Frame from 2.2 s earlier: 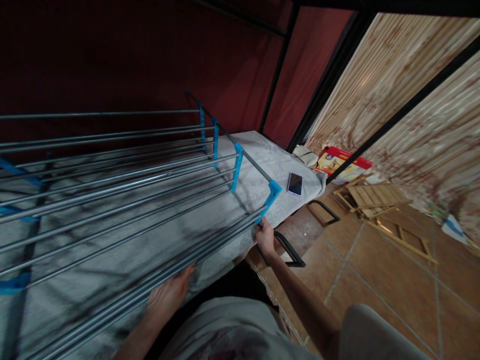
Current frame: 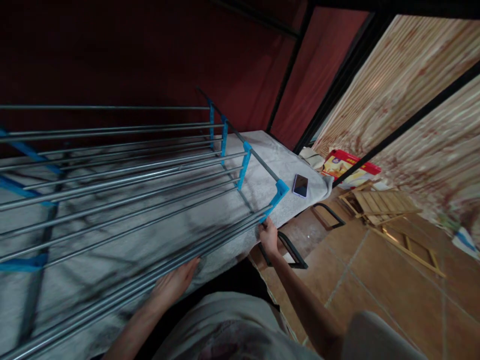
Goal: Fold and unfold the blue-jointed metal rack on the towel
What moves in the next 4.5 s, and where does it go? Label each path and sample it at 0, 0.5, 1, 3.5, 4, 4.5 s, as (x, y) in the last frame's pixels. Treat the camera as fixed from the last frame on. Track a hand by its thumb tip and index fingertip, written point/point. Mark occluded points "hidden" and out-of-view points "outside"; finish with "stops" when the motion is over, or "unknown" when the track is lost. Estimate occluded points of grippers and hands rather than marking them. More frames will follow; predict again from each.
metal rack with blue joints: (150, 188) (157, 201) (157, 200) (94, 215) (124, 202) (126, 208)
loose metal rod: hidden outside outside hidden hidden (144, 316)
left hand: (194, 266)/(201, 260) (175, 284)/(179, 280) (175, 284)/(176, 282) unknown

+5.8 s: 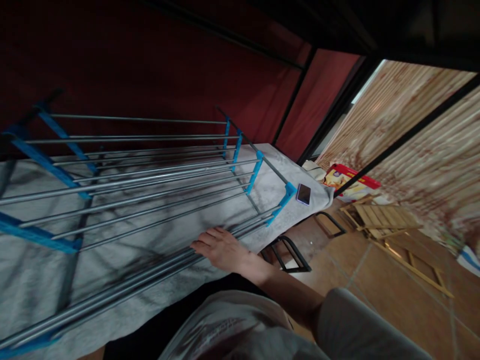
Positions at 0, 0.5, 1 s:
right hand: (200, 252)/(193, 250) (190, 258)/(194, 251) (182, 265)/(173, 263)

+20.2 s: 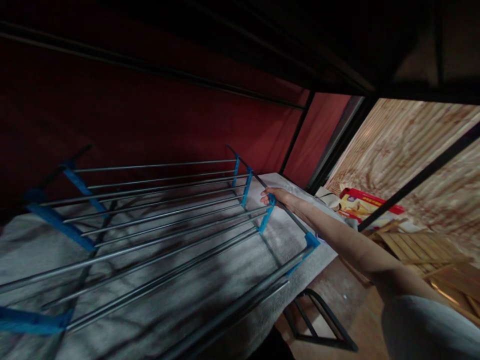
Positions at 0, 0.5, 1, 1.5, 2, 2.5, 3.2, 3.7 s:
metal rack with blue joints: (173, 228) (175, 228) (177, 223) (178, 222) (179, 222) stops

